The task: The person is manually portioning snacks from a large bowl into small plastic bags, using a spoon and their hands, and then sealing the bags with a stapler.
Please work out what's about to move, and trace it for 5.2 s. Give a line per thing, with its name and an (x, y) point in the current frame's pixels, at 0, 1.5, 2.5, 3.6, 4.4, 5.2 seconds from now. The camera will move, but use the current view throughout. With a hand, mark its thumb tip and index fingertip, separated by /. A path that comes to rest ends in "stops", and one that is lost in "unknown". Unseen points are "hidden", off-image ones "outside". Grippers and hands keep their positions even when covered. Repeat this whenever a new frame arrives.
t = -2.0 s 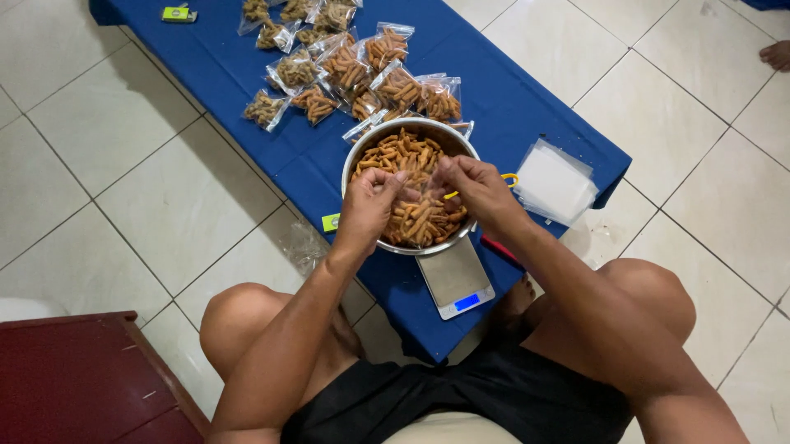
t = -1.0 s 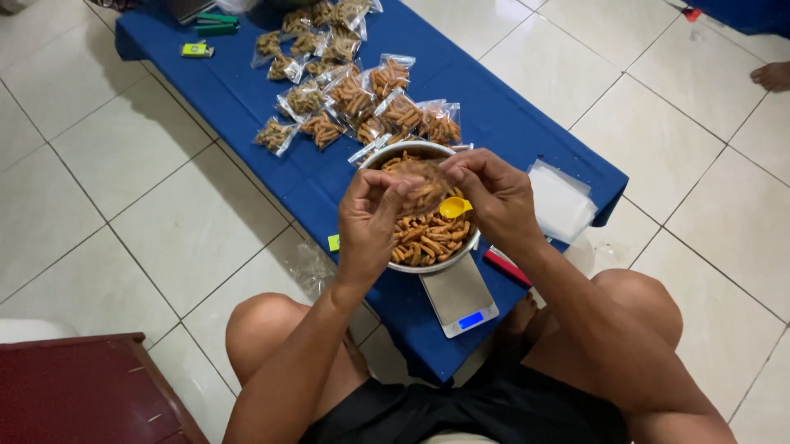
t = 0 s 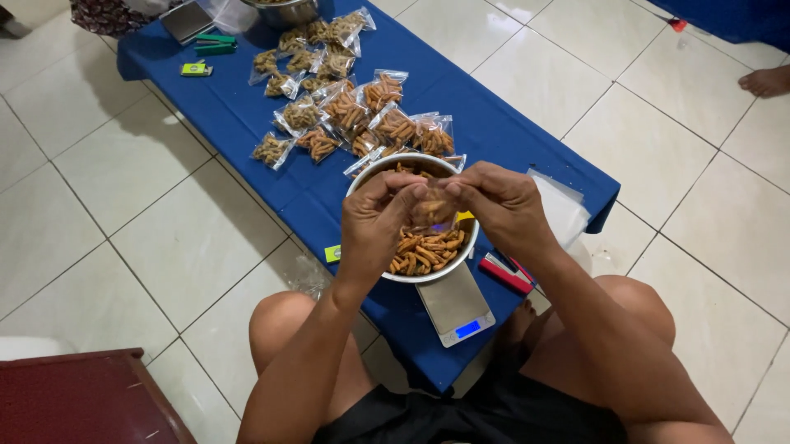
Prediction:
clear bag of orange snack sticks: (433, 206) (429, 206) (437, 223) (424, 212) (430, 211) (432, 217)
left hand: (427, 183)/(429, 182) (412, 190)/(408, 168) (425, 194)/(430, 184) (417, 191)/(411, 178) (428, 194)/(433, 177) (428, 193)/(435, 189)
right hand: (449, 186)/(441, 186) (451, 195)/(446, 169) (455, 188)/(450, 186) (458, 221)/(447, 176) (452, 190)/(446, 191) (452, 200)/(448, 196)

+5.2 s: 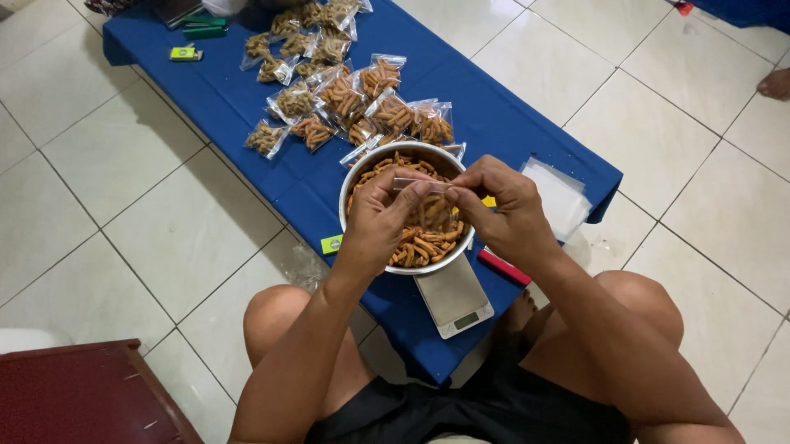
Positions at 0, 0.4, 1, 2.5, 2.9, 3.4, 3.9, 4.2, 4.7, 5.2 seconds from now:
clear bag of orange snack sticks: (431, 207) (426, 216) (431, 223) (412, 218) (413, 220) (438, 235) (424, 239) stops
red stapler: (504, 265) (504, 265) (504, 265) (498, 255) (500, 250) (515, 211) (477, 214) (468, 212) (475, 213) (480, 216)
left hand: (427, 182)/(435, 179) (434, 183)/(438, 187) (424, 181)/(435, 188) (413, 187)/(415, 188) (421, 188)/(425, 191) (446, 206)/(448, 205) (434, 203)/(436, 211) (438, 210)/(442, 217) (434, 204)/(444, 212) (435, 214)/(442, 216)
right hand: (452, 190)/(448, 186) (449, 198)/(446, 200) (454, 202)/(456, 210) (487, 257)/(500, 247) (493, 264)/(512, 245) (475, 230)/(478, 209) (446, 232)/(450, 220) (442, 227)/(445, 216) (444, 225)/(450, 215) (445, 231)/(454, 217)

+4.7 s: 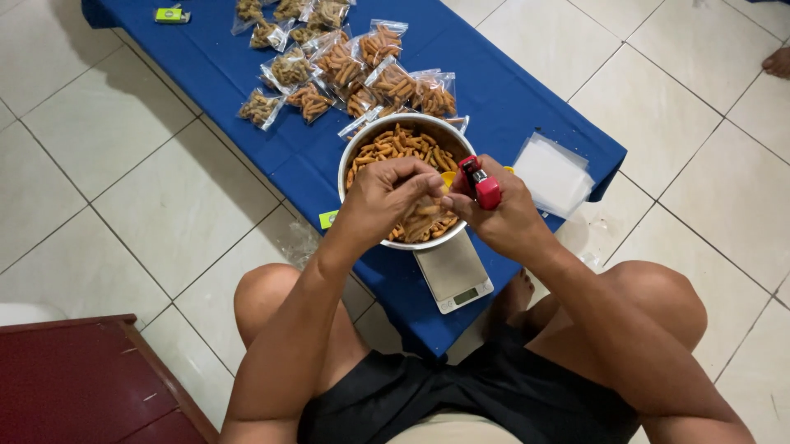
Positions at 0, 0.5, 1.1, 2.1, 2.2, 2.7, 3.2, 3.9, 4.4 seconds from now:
red stapler: (480, 184) (486, 187) (488, 209) (461, 213) (461, 213) (481, 199) (493, 181) (495, 186) (473, 208)
left hand: (438, 175)/(448, 183) (439, 185)/(446, 188) (430, 182)/(437, 189) (442, 188)/(445, 194) (443, 192)/(445, 196) (428, 180)/(435, 186) (434, 173)/(449, 181) (433, 172)/(439, 180) (432, 182)/(434, 183)
right hand: (447, 197)/(453, 187) (447, 204)/(457, 189) (468, 227)/(466, 187) (452, 224)/(450, 201) (453, 223)/(452, 203) (456, 231)/(456, 177) (461, 197)/(466, 181) (465, 200)/(469, 184) (452, 219)/(454, 183)

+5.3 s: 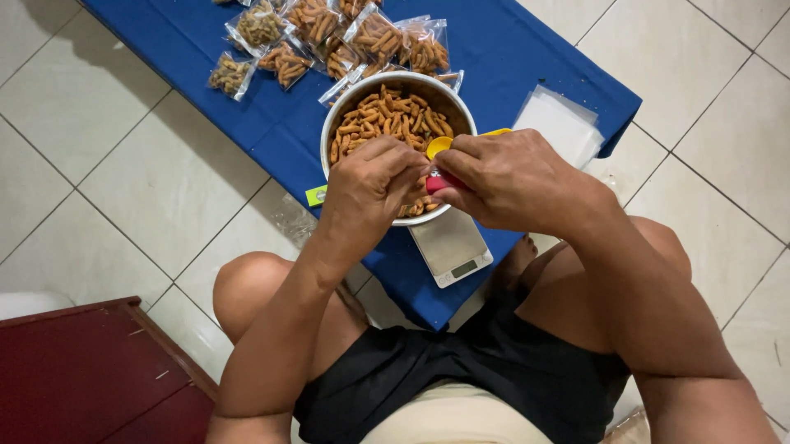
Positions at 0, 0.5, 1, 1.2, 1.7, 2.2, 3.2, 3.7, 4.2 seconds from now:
clear bag of orange snack sticks: (417, 191) (419, 198) (423, 183) (400, 157) (296, 94) (314, 93) stops
red stapler: (446, 183) (445, 185) (501, 170) (498, 189) (498, 198) (493, 185) (508, 198) stops
left hand: (428, 162)/(430, 169) (427, 163)/(434, 170) (410, 150)/(414, 143) (383, 135)/(391, 126) (278, 72)/(278, 70) (321, 82)/(307, 67) (310, 117)/(301, 103) (308, 120)/(300, 106) (319, 123)/(310, 106)
right hand: (436, 193)/(441, 169) (435, 191)/(443, 174) (494, 180)/(491, 157) (488, 202)/(495, 171) (488, 213)/(507, 191) (481, 202)/(504, 170) (539, 166)/(548, 107) (552, 123)/(564, 105) (550, 125)/(562, 129)

